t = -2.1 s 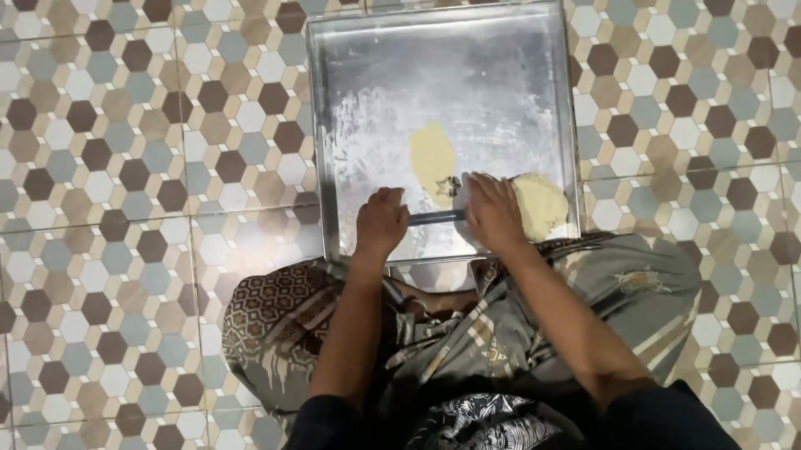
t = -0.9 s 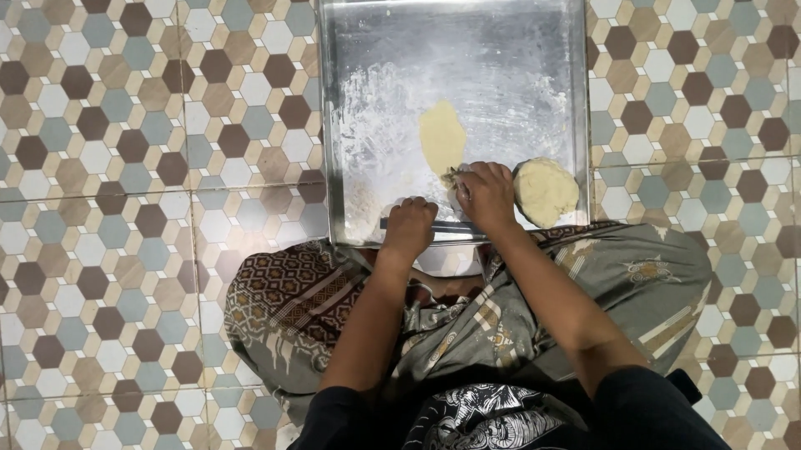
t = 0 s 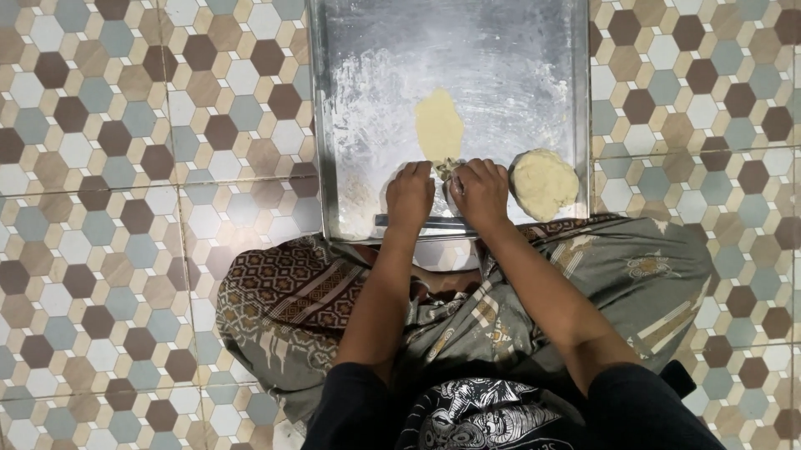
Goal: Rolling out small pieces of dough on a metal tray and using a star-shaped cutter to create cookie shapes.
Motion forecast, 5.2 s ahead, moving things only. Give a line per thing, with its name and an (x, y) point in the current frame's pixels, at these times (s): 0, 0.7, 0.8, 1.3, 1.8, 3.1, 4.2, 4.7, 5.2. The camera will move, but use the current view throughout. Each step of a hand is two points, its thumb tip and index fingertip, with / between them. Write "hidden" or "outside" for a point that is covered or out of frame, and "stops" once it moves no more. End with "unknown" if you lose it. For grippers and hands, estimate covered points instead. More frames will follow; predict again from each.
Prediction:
dark grey rolling pin: (442, 222) (442, 222) (442, 222) (442, 222) (442, 222) (442, 222) (442, 174) (445, 171) (447, 169)
left hand: (429, 181)/(429, 167) (441, 183)/(438, 164) (445, 186)/(440, 165) (445, 183)/(440, 166) (444, 180)/(441, 165) (447, 179)/(443, 167) (411, 187)/(407, 179) (444, 180)/(437, 153) (439, 181)/(437, 154)
right hand: (456, 178)/(457, 178) (479, 171)/(475, 162) (477, 171)/(473, 163) (466, 174)/(462, 171) (466, 177)/(459, 174) (458, 177)/(457, 158) (466, 181)/(468, 163) (460, 167)/(465, 144) (463, 171)/(470, 136)

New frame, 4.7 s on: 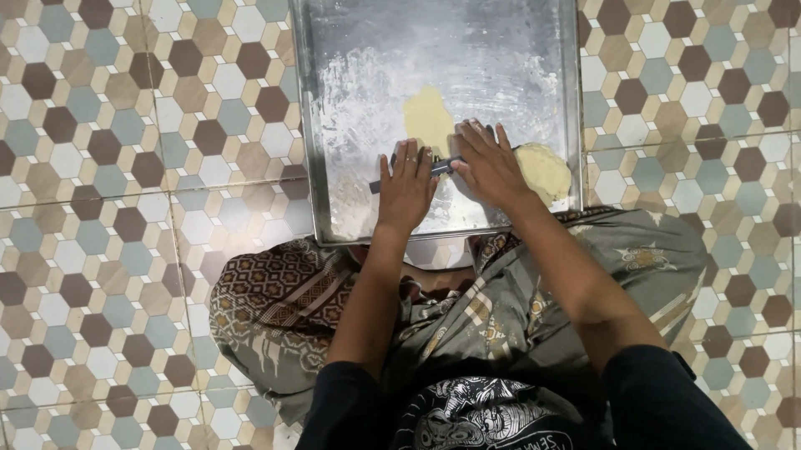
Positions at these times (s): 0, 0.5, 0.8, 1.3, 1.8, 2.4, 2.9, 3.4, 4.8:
dark grey rolling pin: (437, 169) (439, 167) (439, 166) (440, 165) (441, 169) (442, 173) (417, 142) (371, 131) (372, 149)
star-shaped metal cookie cutter: (439, 165) (439, 165) (439, 165) (439, 165) (439, 165) (439, 165) (439, 165) (447, 164) (449, 211)
left hand: (436, 177)/(428, 150) (431, 179)/(428, 151) (436, 172)/(428, 144) (436, 172)/(431, 141) (424, 182)/(428, 154) (431, 176)/(427, 149) (403, 168)/(392, 161) (373, 170)/(364, 175) (370, 171)/(359, 166)
right hand: (451, 164)/(456, 140) (455, 168)/(461, 132) (452, 159)/(461, 128) (453, 155)/(462, 122) (453, 172)/(462, 134) (453, 169)/(465, 134) (479, 181)/(506, 146) (443, 181)/(450, 154) (463, 171)/(466, 158)

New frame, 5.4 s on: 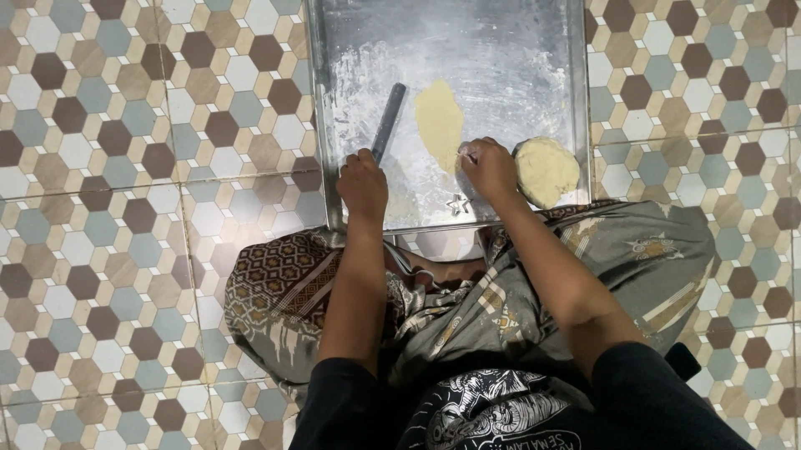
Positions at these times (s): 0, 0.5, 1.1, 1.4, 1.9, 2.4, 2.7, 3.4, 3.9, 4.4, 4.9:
left hand: (378, 171)/(365, 167) (411, 168)/(405, 163) (433, 178)/(432, 178) (422, 173)/(419, 172) (441, 177)/(435, 175) (440, 176)/(433, 173) (439, 174)/(431, 171) (432, 171)/(429, 171) (466, 175)/(466, 170) (474, 182)/(469, 175) (473, 184)/(465, 178)
right hand: (464, 159)/(464, 154) (471, 174)/(471, 172) (467, 179)/(461, 173) (460, 178)/(460, 170) (459, 175)/(459, 173) (458, 189)/(459, 188) (460, 194)/(464, 189) (473, 178)/(471, 174) (487, 169)/(486, 170) (485, 179)/(485, 177) (487, 189)/(486, 183)

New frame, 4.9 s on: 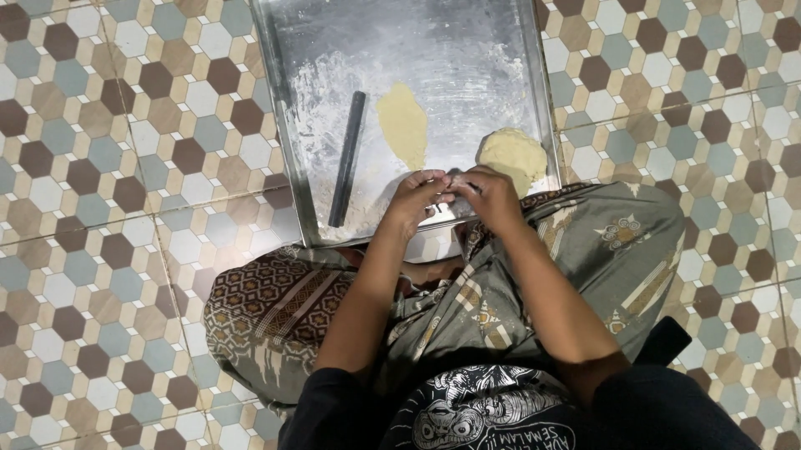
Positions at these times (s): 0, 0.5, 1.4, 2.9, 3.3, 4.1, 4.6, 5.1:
star-shaped metal cookie cutter: (434, 207) (434, 207) (434, 207) hidden hidden (450, 165) (411, 146) (406, 151)
left hand: (446, 182)/(440, 176) (356, 178)/(343, 169) (349, 170)/(350, 172) (363, 174)/(365, 168) (363, 175)/(365, 167) (363, 175)/(363, 167) (364, 170)/(365, 163) (367, 171)/(368, 162)
right hand: (459, 185)/(458, 180) (511, 158)/(514, 153) (473, 180)/(471, 162) (441, 196)/(429, 173) (442, 197)/(428, 174) (449, 177)/(447, 150) (419, 156)/(407, 124) (431, 151)/(408, 120)

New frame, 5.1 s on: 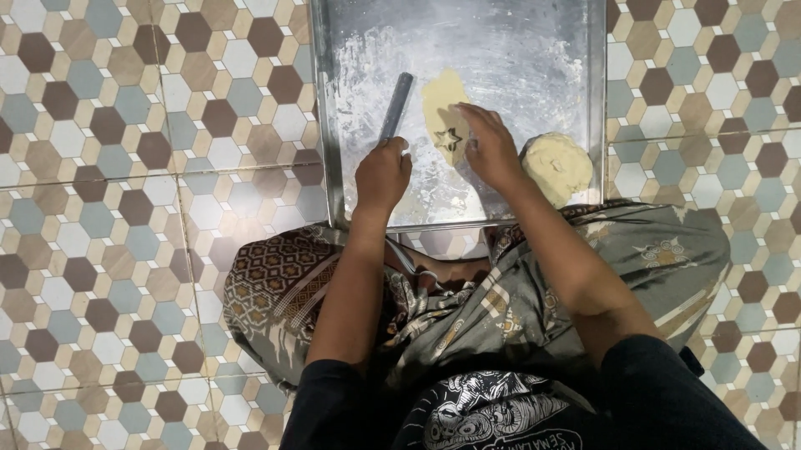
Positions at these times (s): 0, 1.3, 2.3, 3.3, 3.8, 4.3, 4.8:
dark grey rolling pin: (384, 139) (381, 139) (381, 139) (381, 139) (380, 139) (406, 130) (431, 158)
left hand: (404, 157)/(405, 147) (441, 143)/(440, 143) (438, 143)/(435, 149) (423, 144)/(425, 142) (375, 153)/(368, 151) (398, 157)/(383, 156) (415, 174)/(407, 165)
right hand: (473, 143)/(455, 108) (508, 181)/(502, 157) (506, 180)/(497, 160) (495, 181)/(489, 163) (492, 180)/(496, 171) (474, 202)/(476, 204) (470, 189)/(471, 172)

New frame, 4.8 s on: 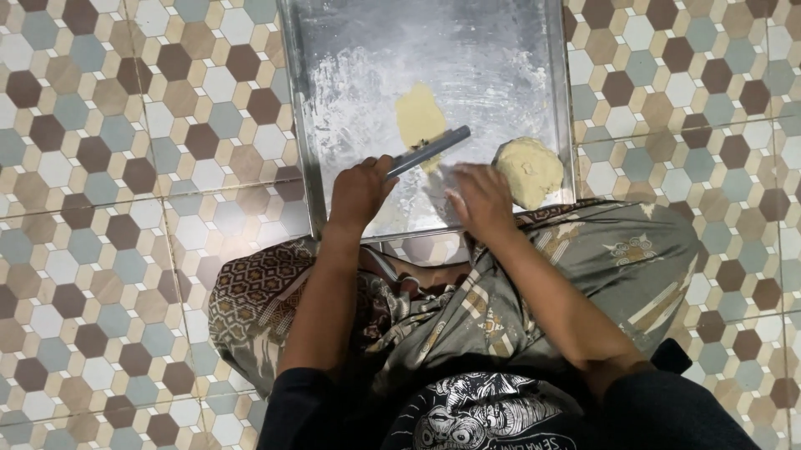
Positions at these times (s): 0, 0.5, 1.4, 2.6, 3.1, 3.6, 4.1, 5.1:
dark grey rolling pin: (407, 162) (415, 157) (416, 152) stops
left hand: (392, 179)/(384, 170) (389, 164)/(384, 159) (405, 159)/(388, 123) (405, 140)/(391, 116) (406, 142)/(393, 119) (403, 141)/(392, 119) (402, 136)/(390, 115) (402, 145)/(388, 122)
right hand: (446, 190)/(446, 174) (450, 159)/(440, 144) (439, 158)/(444, 124) (427, 156)/(447, 116) (430, 156)/(443, 118) (432, 146)/(449, 112) (432, 134)/(446, 110) (427, 152)/(442, 117)

